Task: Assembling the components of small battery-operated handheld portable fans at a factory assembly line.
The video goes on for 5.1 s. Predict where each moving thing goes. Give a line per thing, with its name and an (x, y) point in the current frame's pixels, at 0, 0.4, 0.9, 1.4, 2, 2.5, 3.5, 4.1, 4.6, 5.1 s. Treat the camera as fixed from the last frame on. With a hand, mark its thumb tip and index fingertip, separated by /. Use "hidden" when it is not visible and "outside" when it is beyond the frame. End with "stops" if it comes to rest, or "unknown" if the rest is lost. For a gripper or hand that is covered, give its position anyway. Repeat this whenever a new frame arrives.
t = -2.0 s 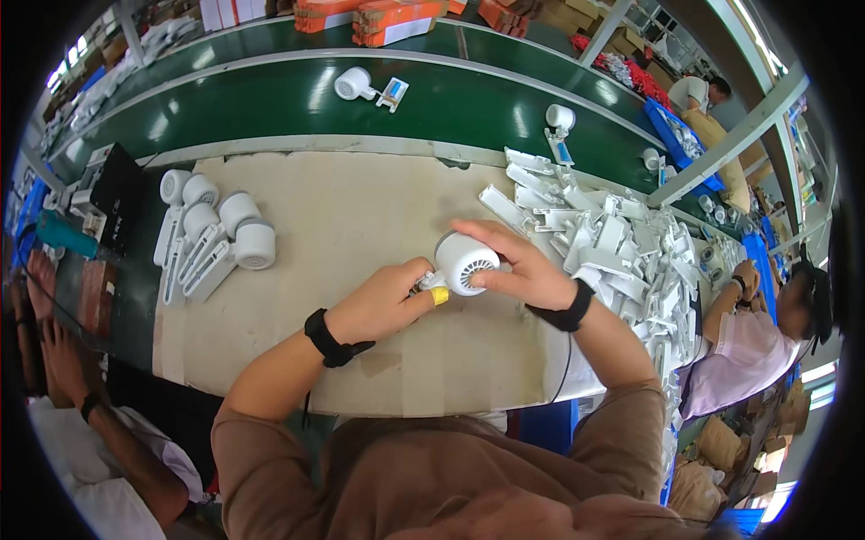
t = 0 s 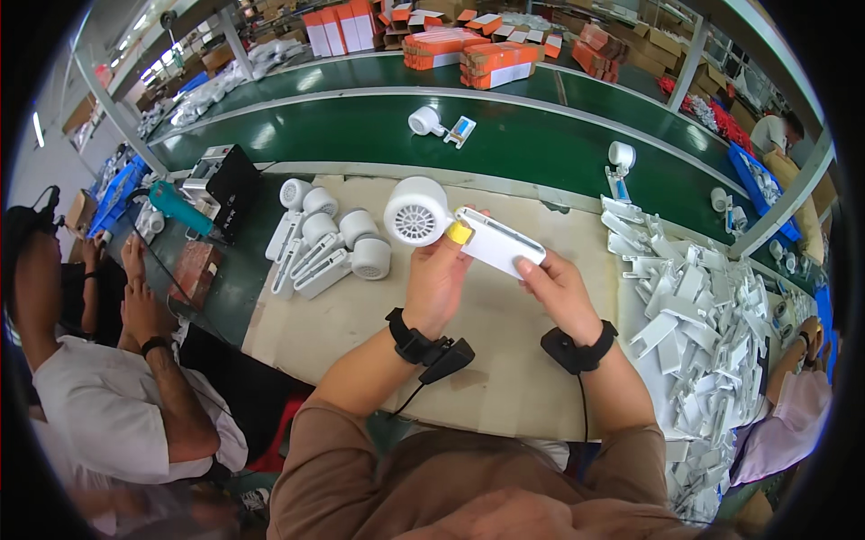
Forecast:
white handheld fan: (462, 229) (476, 247) (419, 280) (378, 285) (398, 273) stops
white handheld fan: (442, 126) (442, 126) (415, 118) (454, 157) (520, 281) (498, 283) (492, 293) (505, 290) (541, 294) (543, 285)
left hand: (460, 229)/(469, 208) (475, 253)/(481, 240) (404, 288)/(405, 273) (442, 279)/(437, 243) (509, 240)/(544, 249) (489, 237)/(519, 258) (492, 254)/(523, 276) (515, 283)/(529, 266) (506, 279)/(530, 267) (520, 284)/(533, 280)
right hand: (518, 267)/(512, 260) (499, 314)/(502, 309) (442, 137)/(438, 118) (484, 142)/(466, 137) (554, 300)/(541, 252) (544, 295)/(528, 285) (527, 287)/(522, 272) (529, 288)/(533, 251) (530, 322)/(538, 244) (571, 287)/(576, 231)

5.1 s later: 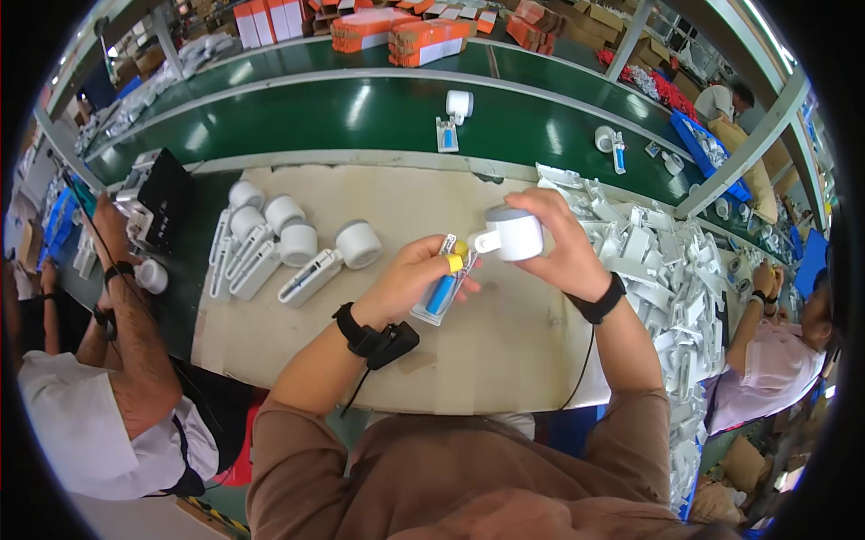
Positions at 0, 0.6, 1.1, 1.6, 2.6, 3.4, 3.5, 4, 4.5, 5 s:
white handheld fan: (476, 252) (475, 262) (470, 249) (444, 234) (430, 226) (418, 221) (417, 223) (424, 228) (411, 214) (422, 273)
white plastic handle cover: hidden hidden hidden hidden (478, 252) (467, 239) (478, 239) (455, 235) (456, 235) (392, 283)
left hand: (458, 258)/(472, 254) (458, 266)/(465, 261) (461, 281)/(459, 269) (434, 225)/(455, 230) (425, 231)/(438, 211) (420, 224)/(427, 201) (417, 223)/(427, 201) (424, 231)/(433, 209) (412, 220)/(422, 196) (409, 294)/(406, 267)
right hand: (513, 257)/(511, 199) (517, 262)/(503, 234) (492, 254)/(462, 200) (604, 291)/(581, 279) (478, 273)/(478, 221) (470, 263)/(475, 208) (476, 259)/(483, 203) (451, 258)/(451, 205) (464, 262)/(467, 256) (462, 306)/(455, 277)

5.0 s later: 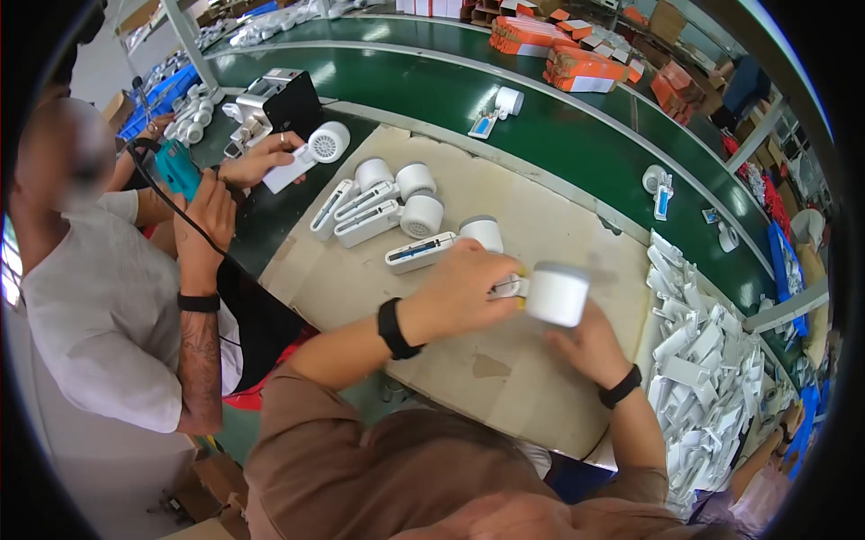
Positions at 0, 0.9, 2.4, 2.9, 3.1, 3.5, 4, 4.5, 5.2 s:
white handheld fan: (530, 290) hidden (405, 222) stops
white handheld fan: (497, 112) (483, 105) (577, 313) stops
white handheld fan: (308, 155) (308, 155) (517, 257) (529, 312) (597, 253) (578, 262) (569, 258) (579, 272) (543, 237)
white plastic handle cover: hidden (334, 229) (537, 245) (545, 313) (602, 265) (575, 276) (564, 272) (575, 286) (676, 321)
left hand: (509, 305)/(516, 279) (408, 214)/(398, 185) (511, 250)/(513, 232) (528, 297)/(539, 286) (540, 246)/(540, 240) (547, 258)/(558, 251) (535, 254)/(548, 244) (543, 271)/(552, 251) (519, 230)/(529, 227)
right hand: (547, 334)/(552, 305) (452, 139)/(450, 120) (577, 343)/(579, 314) (551, 326)/(549, 281) (585, 286)/(603, 250) (564, 290)/(585, 253) (554, 287)/(576, 249) (559, 298)/(584, 264) (654, 331)/(668, 276)

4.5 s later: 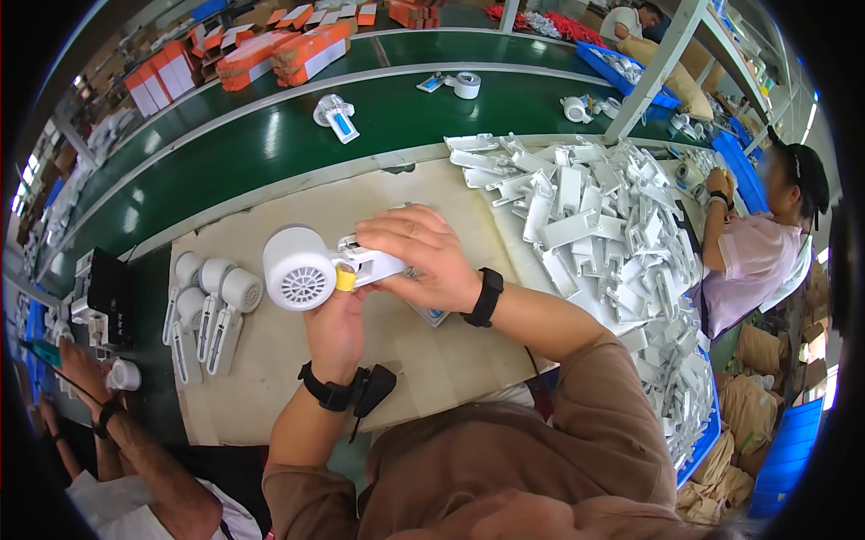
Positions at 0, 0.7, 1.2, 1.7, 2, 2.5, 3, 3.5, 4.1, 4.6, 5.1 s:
white handheld fan: (334, 267) (310, 247) (343, 250) (356, 252) (364, 258) (352, 258) (350, 267) (321, 271) (306, 289) (278, 311) (208, 314)
white plastic handle cover: (376, 262) (469, 227) hidden hidden hidden hidden hidden hidden hidden hidden hidden
white plastic handle cover: hidden hidden (563, 232) (563, 232) (562, 231) (481, 270) (394, 265) (376, 269) (372, 289) hidden hidden
left hand: (342, 271)/(339, 246) (305, 251)/(315, 238) (334, 248)/(347, 238) (349, 253)/(358, 235) (355, 256)/(368, 238) (346, 261)/(354, 245) (356, 268)/(363, 247) (324, 265)/(330, 238) (317, 293)/(322, 252) (279, 323)/(268, 312) (211, 322)/(204, 311)
right hand: (377, 278)/(365, 238) (469, 246)/(452, 180) unknown

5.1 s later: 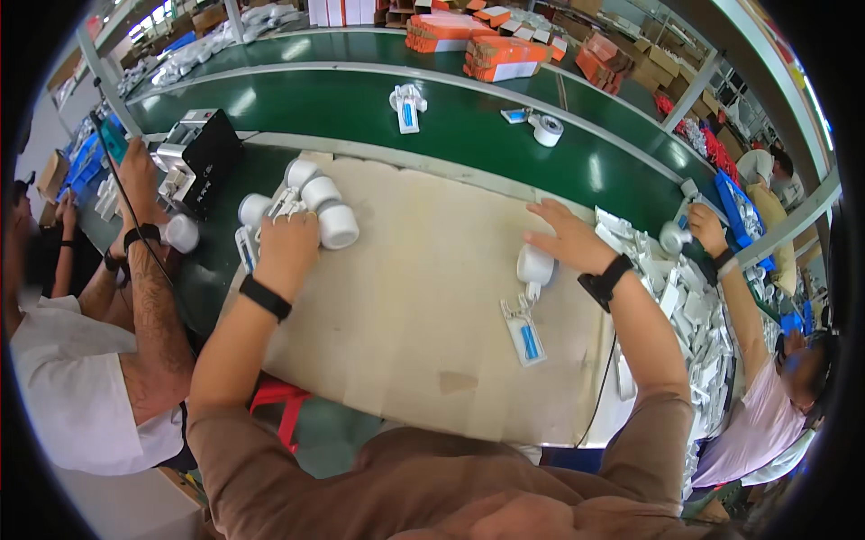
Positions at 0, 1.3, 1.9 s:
white handheld fan: (407, 107) (491, 234) (523, 302)
left hand: (310, 244)/(309, 230) (464, 198)/(484, 200) (517, 270)/(529, 275)
right hand: (530, 239)/(532, 208) (480, 276)/(495, 246) (567, 326)/(560, 275)

